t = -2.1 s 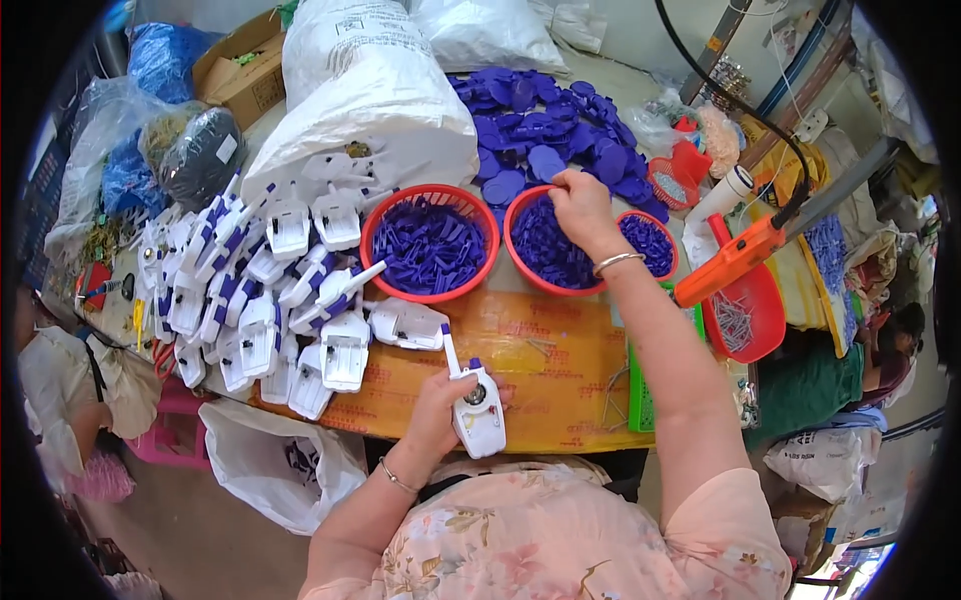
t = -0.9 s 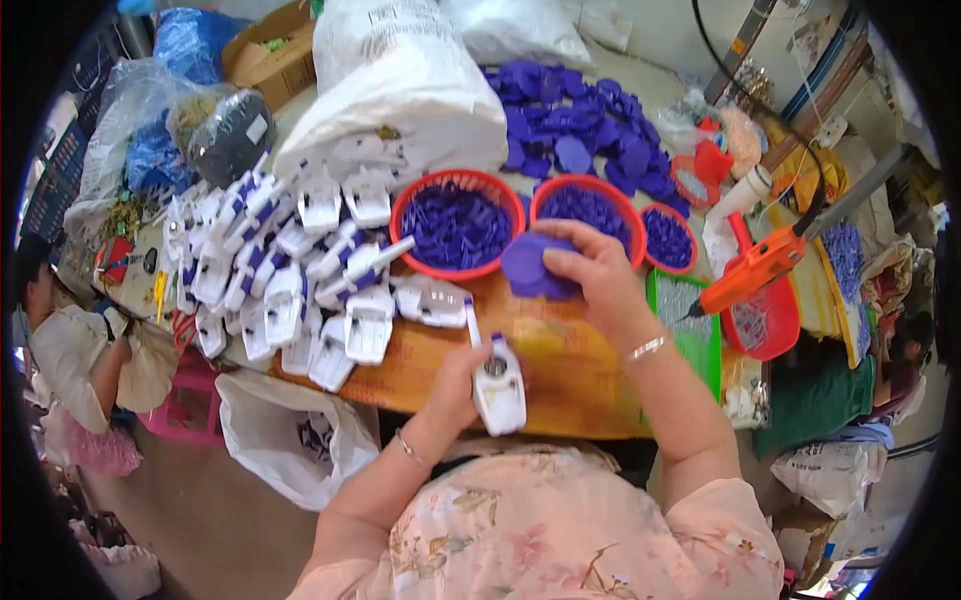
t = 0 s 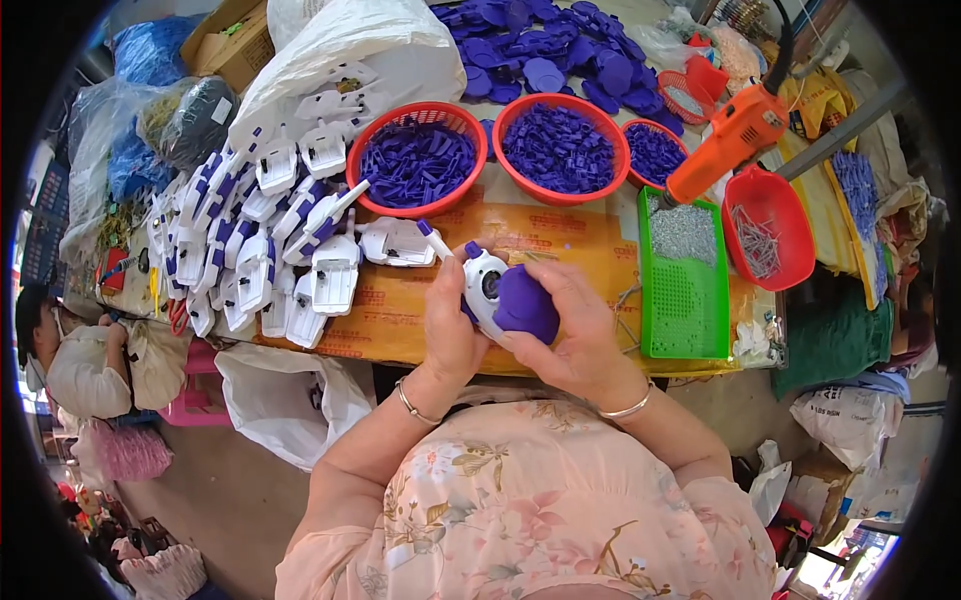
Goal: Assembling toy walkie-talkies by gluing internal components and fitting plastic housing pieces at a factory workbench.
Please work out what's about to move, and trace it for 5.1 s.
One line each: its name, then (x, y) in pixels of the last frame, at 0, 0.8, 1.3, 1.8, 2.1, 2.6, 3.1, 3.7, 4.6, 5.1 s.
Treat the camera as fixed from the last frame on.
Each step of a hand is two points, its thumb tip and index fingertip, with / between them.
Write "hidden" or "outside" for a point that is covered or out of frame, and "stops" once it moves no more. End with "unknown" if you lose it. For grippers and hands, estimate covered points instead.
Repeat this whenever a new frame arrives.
white and purple toy walkie-talkie: (488, 292) (493, 292) (475, 279) (480, 304) (486, 319) (500, 301) (544, 295) (516, 292) (186, 205) hidden
purple oval plastic cover: (526, 304) (511, 303) (491, 292) (484, 316) (496, 331) (514, 316) (546, 306) (508, 302) hidden hidden
left hand: (440, 256)/(486, 244) (478, 280)/(500, 246) (470, 278)/(473, 213) (477, 340)/(474, 270) (495, 357)/(488, 295) (512, 329)/(506, 232) (529, 336)/(525, 307) (493, 329)/(495, 283) (191, 219)/(189, 194) (334, 103)/(352, 75)
right hand: (508, 340)/(532, 266) (499, 337)/(524, 267) (527, 314)/(526, 268) (524, 339)/(529, 301) (522, 350)/(527, 309) (521, 338)/(535, 280) (568, 295)/(560, 268) (544, 322)/(539, 267) (544, 299)/(543, 297) (535, 310)/(535, 303)

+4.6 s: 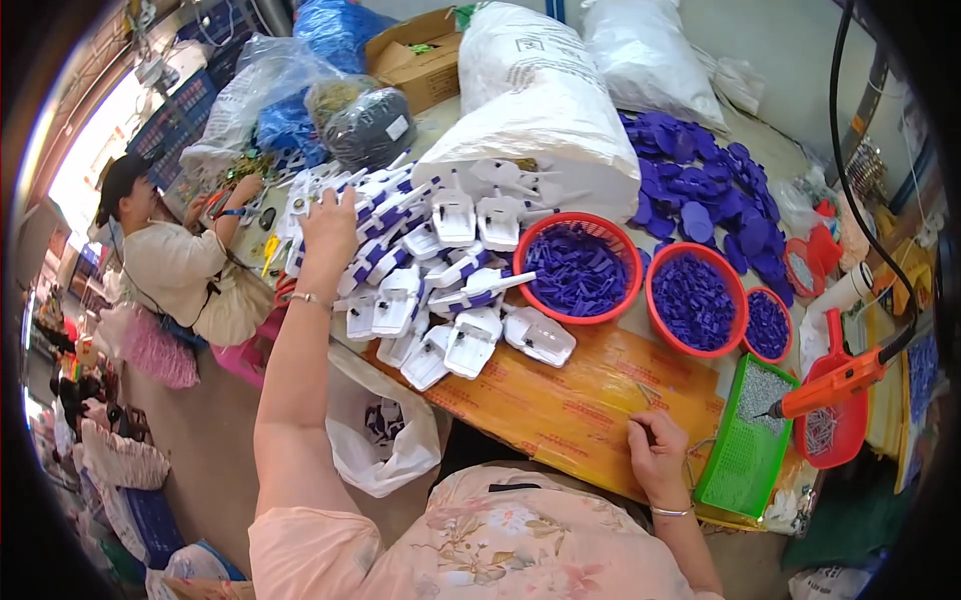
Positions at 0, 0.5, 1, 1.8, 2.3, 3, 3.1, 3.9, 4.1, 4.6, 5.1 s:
open white walkie-talkie housing: hidden hidden hidden (567, 177) (579, 178) (605, 412) (594, 411) (584, 417) (579, 416) (584, 441) (590, 461)
small green circuit board: hidden hidden hidden hidden hidden (622, 448) (619, 453) (634, 443) (637, 432) (623, 441) (627, 427)
left hand: (343, 218)/(349, 194) (508, 175)/(531, 155) (514, 174)/(529, 159) (544, 175)/(568, 163) (571, 177)/(591, 171) (628, 357)/(638, 365) (609, 352)/(620, 372) (581, 398)/(604, 370) (581, 388)/(603, 367) (602, 415)/(616, 405) (607, 453)/(627, 435)
right hand: (634, 425)/(635, 423) (624, 431)/(627, 426) (620, 434)/(623, 431) (617, 433)/(622, 428) (619, 431)/(623, 426) (616, 463)/(622, 427) (610, 466)/(618, 433) (647, 452)/(641, 409) (642, 451)/(646, 407) (630, 439)/(629, 434) (641, 416)/(637, 423)

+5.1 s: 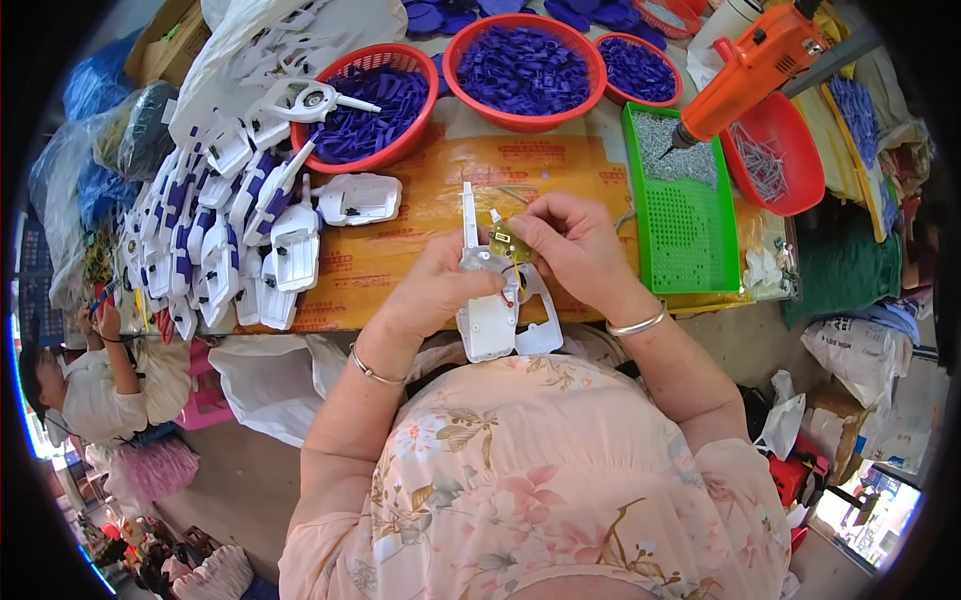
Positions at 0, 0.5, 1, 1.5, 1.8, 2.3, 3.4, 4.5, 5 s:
open white walkie-talkie housing: (488, 304) (497, 297) (505, 281) (515, 278) (518, 284) (513, 279) (513, 292) (511, 321) (510, 324)
small green circuit board: (509, 244) (507, 249) (523, 248) (515, 245) (518, 242) (525, 237) (512, 259) (510, 292) (509, 296)
left hand: (501, 285)/(518, 254) (493, 274)/(513, 236) (497, 263)/(496, 236) (508, 273)/(508, 234) (508, 286)/(514, 238) (504, 279)/(510, 235) (500, 271)/(514, 243) (493, 312)/(512, 270) (490, 317)/(507, 267)
right hand: (517, 224)/(520, 235) (524, 239)/(517, 227) (540, 238)/(537, 224) (534, 237)/(536, 231) (535, 239)/(538, 230) (540, 229)/(539, 220) (532, 255)/(529, 240) (536, 290)/(538, 285) (535, 296)/(543, 291)

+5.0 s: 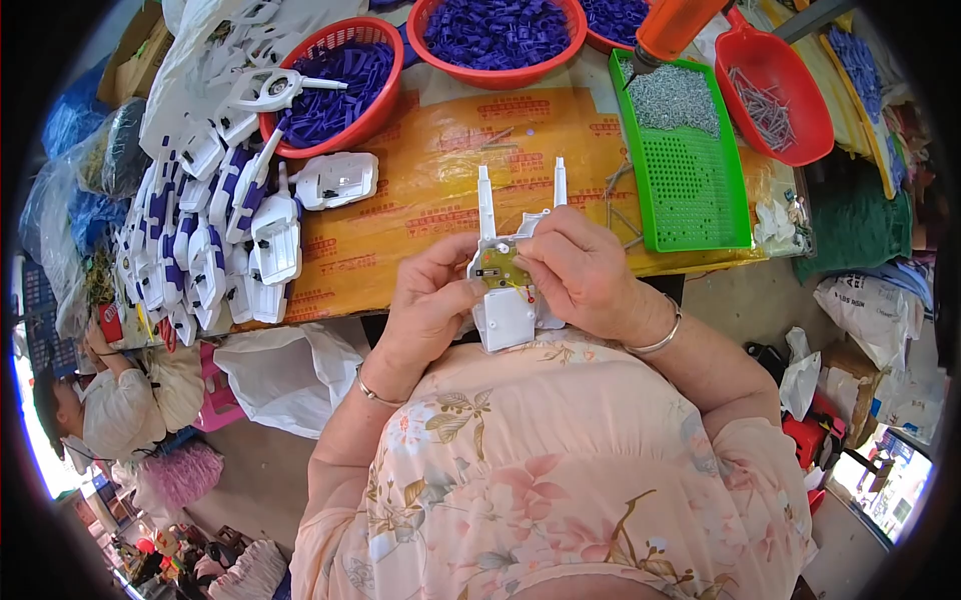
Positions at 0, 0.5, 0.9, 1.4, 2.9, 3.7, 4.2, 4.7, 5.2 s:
open white walkie-talkie housing: (503, 295) (501, 301) (498, 301) (498, 288) (502, 246) (497, 247) (495, 247) (498, 247) (511, 246)
small green circuit board: (500, 265) (496, 270) (491, 268) (492, 255) (491, 213) (485, 215) (483, 215) (487, 215) (498, 215)
orange electric screwdriver: (679, 21) (679, 21) (679, 21) (679, 21) (781, 103) (793, 133) (792, 135) (794, 133) (765, 167)
left hand: (482, 289)/(495, 234) (481, 298)/(508, 243) (477, 293)/(508, 245) (480, 278)/(507, 239) (482, 235)/(505, 201) (472, 237)/(493, 202) (470, 236)/(490, 204) (473, 235)/(493, 202) (490, 237)/(511, 205)
right hand: (528, 263)/(536, 257) (518, 268)/(522, 258) (513, 267)/(518, 255) (518, 248)/(513, 239) (769, 177)/(740, 72) (743, 115)/(759, 119) (747, 113)/(760, 124) (749, 115)/(763, 120) (603, 189)/(663, 125)

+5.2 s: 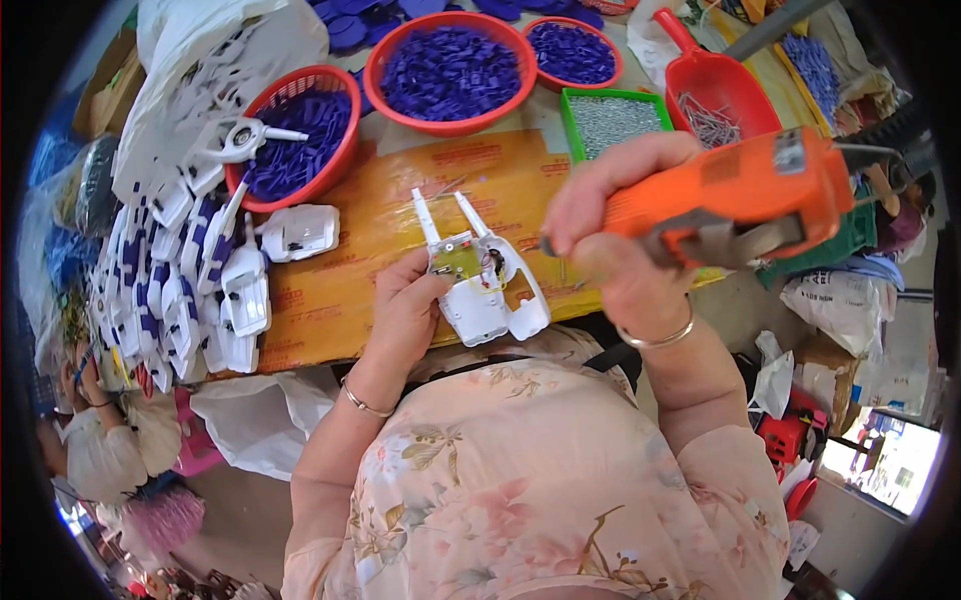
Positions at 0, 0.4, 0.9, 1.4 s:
orange electric screwdriver: (706, 202) (621, 184) (611, 176) (610, 168)
right hand: (543, 249)/(602, 176) (464, 263)/(514, 188) (455, 256)/(508, 186) (463, 247)/(508, 180)

